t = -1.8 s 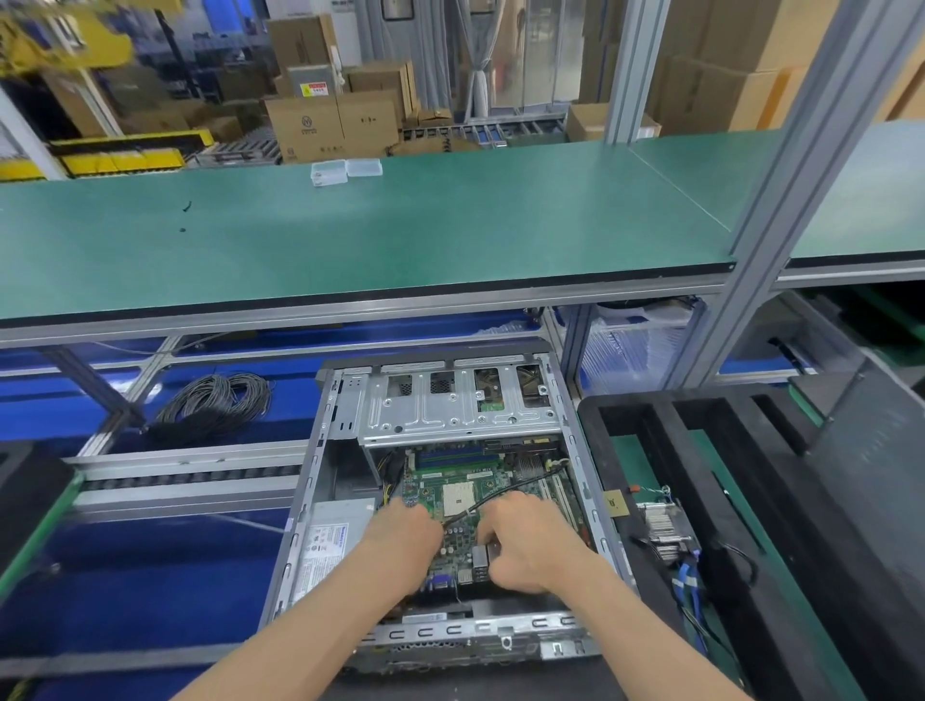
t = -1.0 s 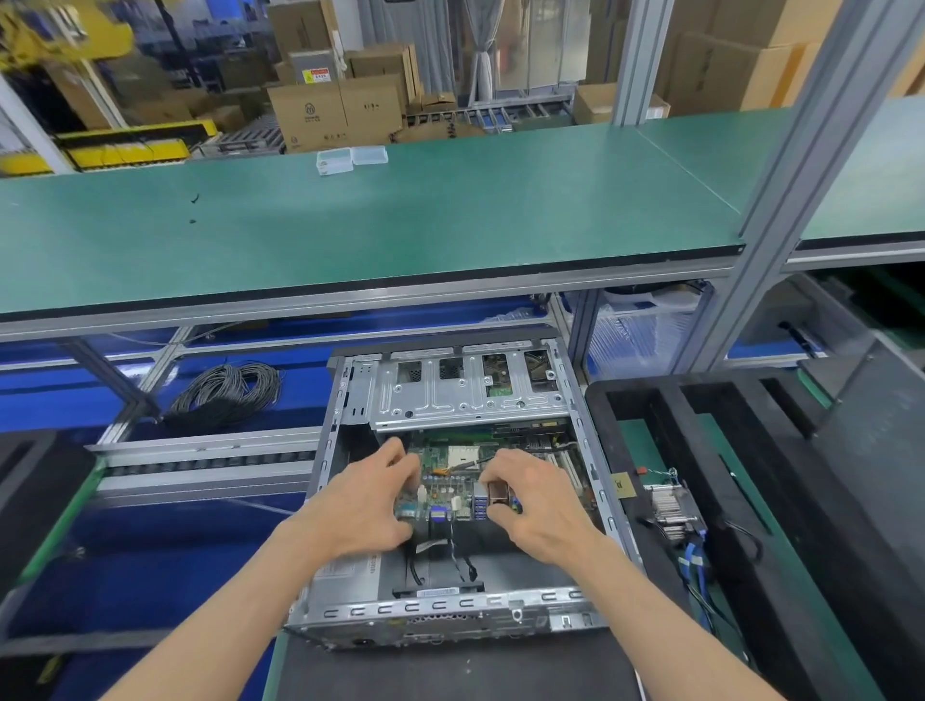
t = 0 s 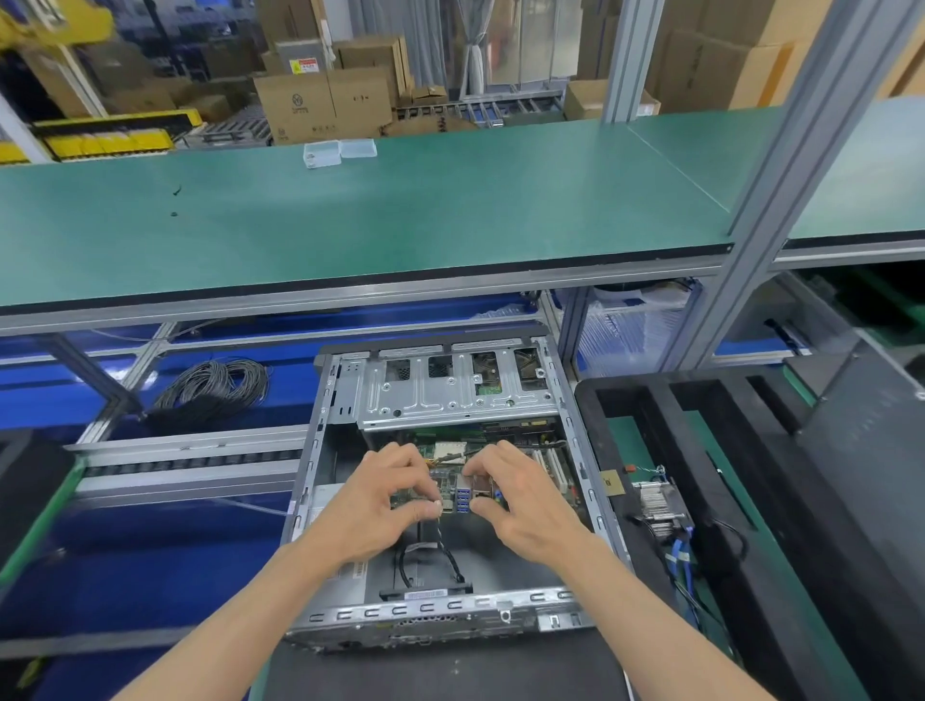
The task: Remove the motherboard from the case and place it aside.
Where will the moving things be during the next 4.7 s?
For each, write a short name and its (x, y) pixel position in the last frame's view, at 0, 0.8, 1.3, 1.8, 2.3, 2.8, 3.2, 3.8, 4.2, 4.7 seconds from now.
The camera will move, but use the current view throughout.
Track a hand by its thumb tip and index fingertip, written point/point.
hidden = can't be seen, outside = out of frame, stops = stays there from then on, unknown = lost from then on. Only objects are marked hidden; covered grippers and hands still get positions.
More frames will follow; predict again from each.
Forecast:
green motherboard: (477, 468) (482, 471) (480, 468) (465, 475) (461, 463) (455, 458) (437, 460) (430, 468) (420, 465) (424, 433)
left hand: (442, 507)/(438, 504) (446, 457)/(442, 461) (461, 505)/(483, 428) (428, 499)/(472, 441) (440, 499)/(460, 431) (413, 430)/(440, 428) (386, 427)/(418, 419) (390, 426)/(411, 436) (399, 441)/(404, 457) (355, 411)/(380, 425)
right hand: (471, 498)/(468, 475) (469, 502)/(464, 477) (474, 499)/(478, 479) (471, 523)/(460, 466) (484, 478)/(459, 456) (485, 473)/(459, 451) (468, 473)/(438, 444) (474, 488)/(449, 453) (476, 483)/(456, 467) (479, 435)/(477, 428)

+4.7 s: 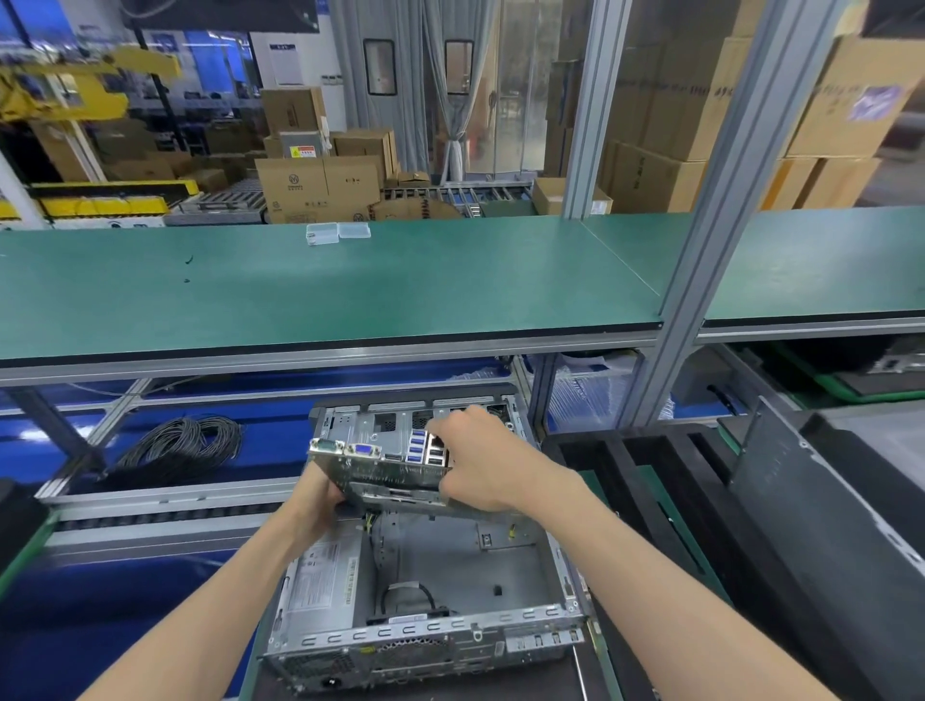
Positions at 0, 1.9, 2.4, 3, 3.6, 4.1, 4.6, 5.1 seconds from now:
green motherboard: (412, 470) (648, 498) (667, 493) (693, 463) (731, 521) (718, 549) (721, 548) (726, 549)
left hand: (351, 454)/(371, 466) (641, 482)/(673, 517) (655, 484)/(679, 505) (649, 453)/(663, 478) (638, 476)/(638, 478) (644, 493)/(646, 495) (645, 499)/(649, 502) (646, 502)/(649, 506)
right hand: (457, 466)/(456, 459) (805, 442)/(776, 436) (731, 425)/(686, 350) (723, 399)/(752, 389) (738, 472)/(759, 463) (722, 508)/(741, 497) (759, 517)/(769, 491) (796, 516)/(776, 512)

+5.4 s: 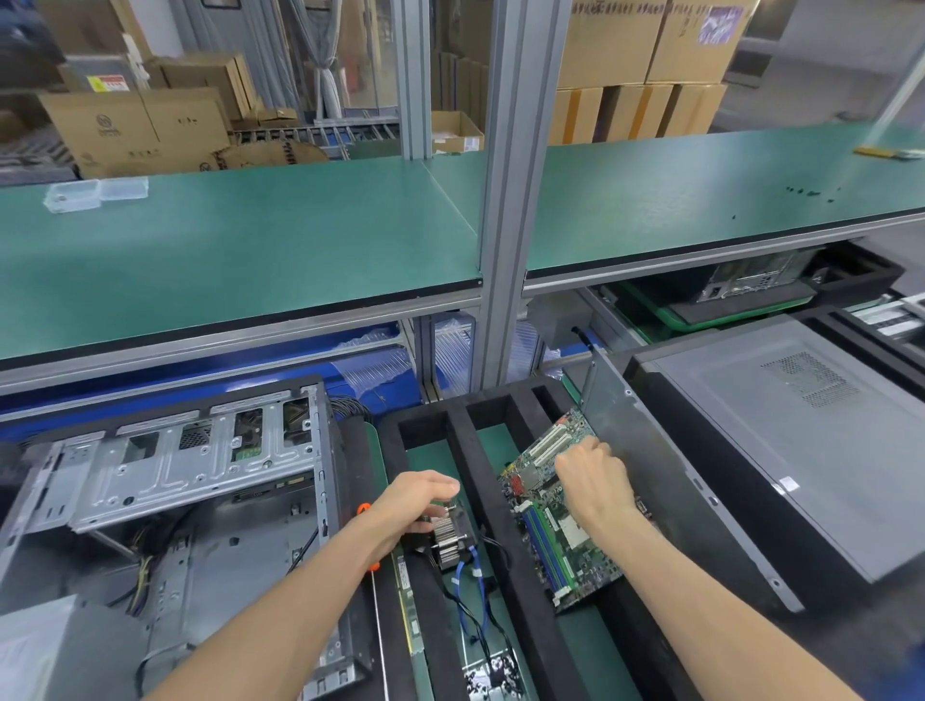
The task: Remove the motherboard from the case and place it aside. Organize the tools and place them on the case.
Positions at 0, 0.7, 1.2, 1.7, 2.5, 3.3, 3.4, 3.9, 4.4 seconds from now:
green motherboard: (568, 510) (584, 500) stops
long orange-handled screwdriver: (374, 593) (374, 593) (374, 593) (374, 593) (374, 593) outside outside (356, 649) outside
left hand: (455, 482)/(461, 482) (379, 457)/(389, 446) (234, 532)/(245, 512) (219, 598)/(231, 581) (200, 651)/(195, 674) outside outside (315, 680)/outside (189, 661)/outside
right hand: (595, 476)/(585, 467) (397, 462)/(410, 455) (291, 529)/(294, 462) (295, 556)/(289, 490) (355, 583)/(336, 567) (394, 689)/(391, 698) (398, 679)/(397, 695) (402, 633)/(392, 665) outside

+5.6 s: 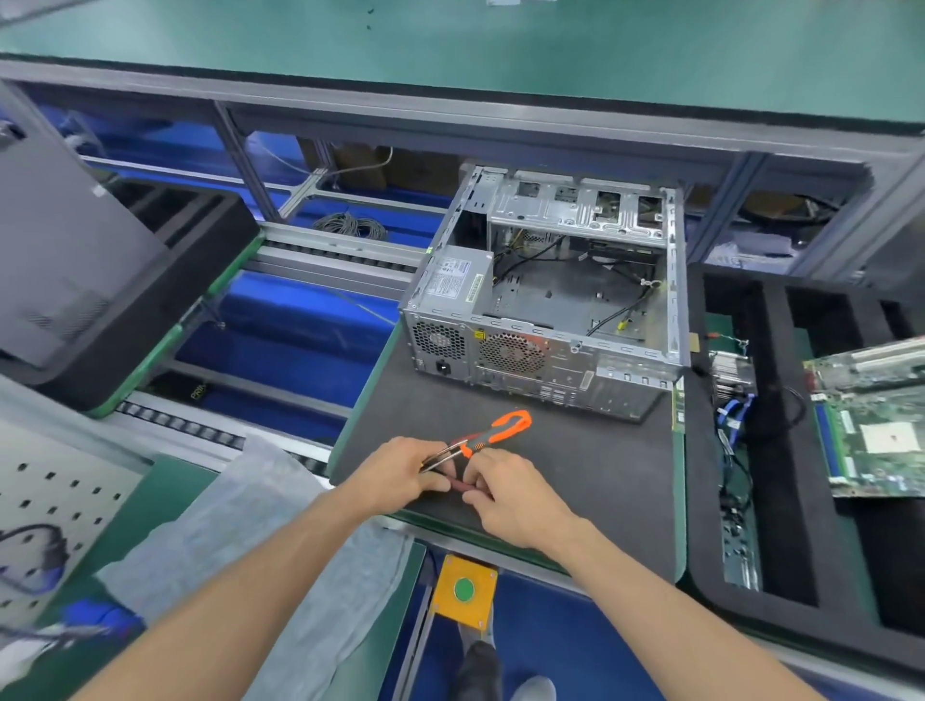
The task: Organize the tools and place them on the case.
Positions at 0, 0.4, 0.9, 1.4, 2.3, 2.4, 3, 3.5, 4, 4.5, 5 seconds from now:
long orange-handled screwdriver: (455, 449) (420, 499) (373, 545) (371, 545) (396, 451) (410, 430) (533, 326) (650, 296) (727, 373) (792, 418) (815, 425)
small yellow-and-black screwdriver: (434, 461) (395, 514) (346, 558) (340, 559) (370, 464) (384, 443) (504, 337) (626, 302) (716, 350) (793, 392) (859, 428)
red-handled cutting pliers: (451, 471) (420, 524) (375, 552) (371, 553) (398, 446) (412, 424) (541, 310) (659, 268) (785, 345) (890, 388) (889, 409)
left hand: (447, 482)/(449, 483) (405, 540)/(405, 541) (357, 584)/(361, 576) (355, 579)/(359, 572) (383, 485)/(385, 470) (398, 466)/(401, 451) (520, 362)/(531, 345) (643, 321)/(641, 306) (759, 369)/(772, 371) (844, 405)/(868, 397) (889, 444)/(867, 417)
right hand: (462, 486)/(468, 482) (453, 558)/(465, 548) (461, 578)/(471, 559) (473, 574)/(466, 559) (394, 488)/(416, 488) (409, 469)/(429, 465) (535, 361)/(538, 344) (660, 331)/(649, 308) (792, 403)/(769, 375) (898, 455)/(885, 447) (907, 463)/(913, 438)

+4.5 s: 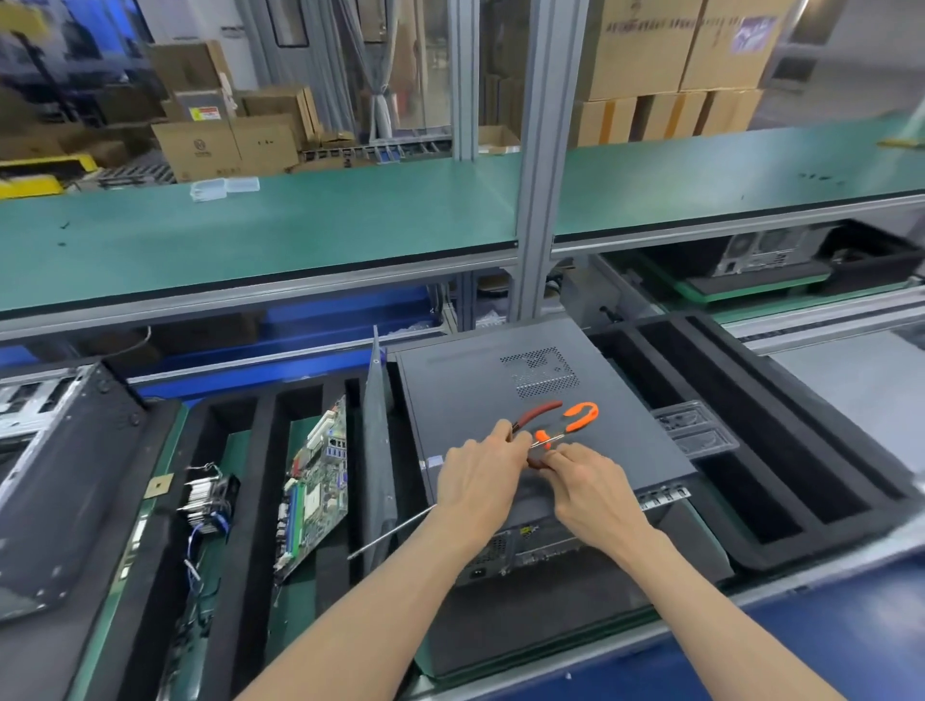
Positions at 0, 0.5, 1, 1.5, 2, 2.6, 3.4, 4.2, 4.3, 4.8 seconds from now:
long orange-handled screwdriver: (491, 471) (515, 465) (515, 478) (516, 474) (510, 446) (499, 415) (528, 466) (540, 557) (544, 556) (519, 529)
small yellow-and-black screwdriver: (470, 461) (528, 460) (515, 481) (517, 471) (508, 446) (497, 414) (512, 471) (531, 555) (531, 553) (513, 522)
red-handled cutting pliers: (523, 429) (541, 436) (536, 436) (547, 433) (545, 406) (532, 382) (574, 436) (584, 532) (585, 529) (618, 560)
left hand: (506, 452)/(514, 441) (546, 462)/(531, 449) (530, 477)/(529, 465) (532, 475)/(528, 460) (527, 443)/(521, 432) (514, 407)/(510, 401) (523, 472)/(539, 457) (561, 553)/(558, 548) (562, 552)/(556, 548) (542, 516)/(545, 518)
right hand: (548, 470)/(542, 467) (560, 470)/(562, 449) (565, 466)/(565, 448) (563, 463)/(566, 442) (554, 438)/(557, 420) (538, 407)/(542, 393) (575, 473)/(574, 468) (588, 565)/(585, 551) (590, 555)/(597, 547) (602, 525)/(582, 487)

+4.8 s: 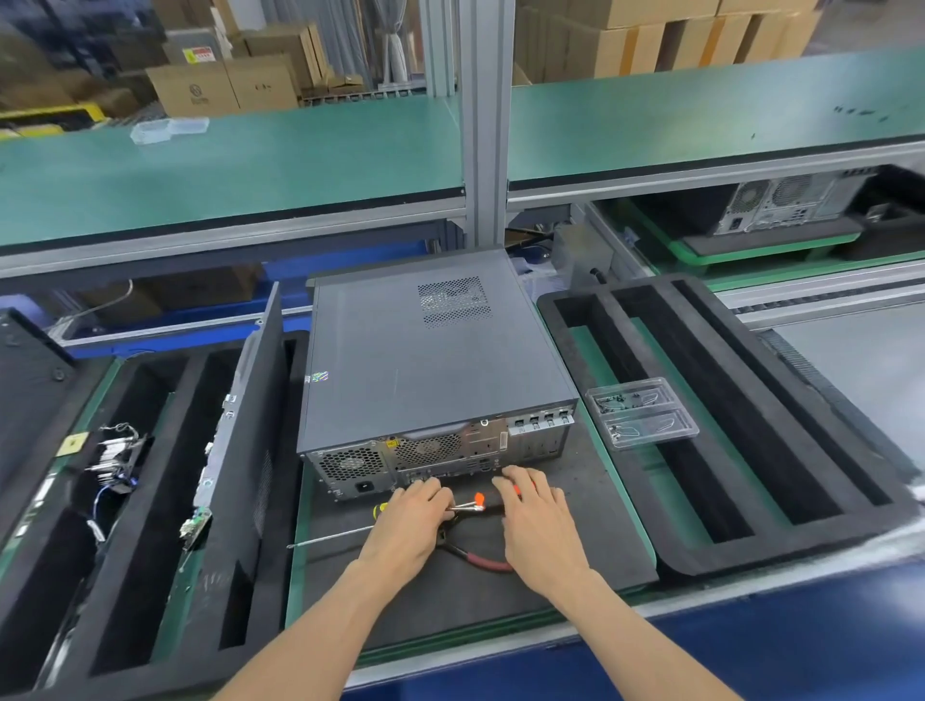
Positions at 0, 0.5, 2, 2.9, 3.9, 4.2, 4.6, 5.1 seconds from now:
small yellow-and-black screwdriver: (412, 509) (427, 500) (571, 470) (483, 473) (548, 457) (488, 430) stops
left hand: (446, 504)/(451, 506) (433, 496)/(428, 488) (553, 434)/(555, 419) (464, 446)/(476, 440) (491, 415)/(496, 428) (434, 403)/(449, 435) (432, 411)/(445, 443) (435, 416)/(446, 437)
right hand: (509, 519)/(493, 475) (529, 529)/(503, 484) (565, 474)/(565, 486) (480, 482)/(481, 487) (548, 462)/(537, 472) (477, 438)/(467, 446) (459, 422)/(450, 441) (445, 415)/(445, 438)

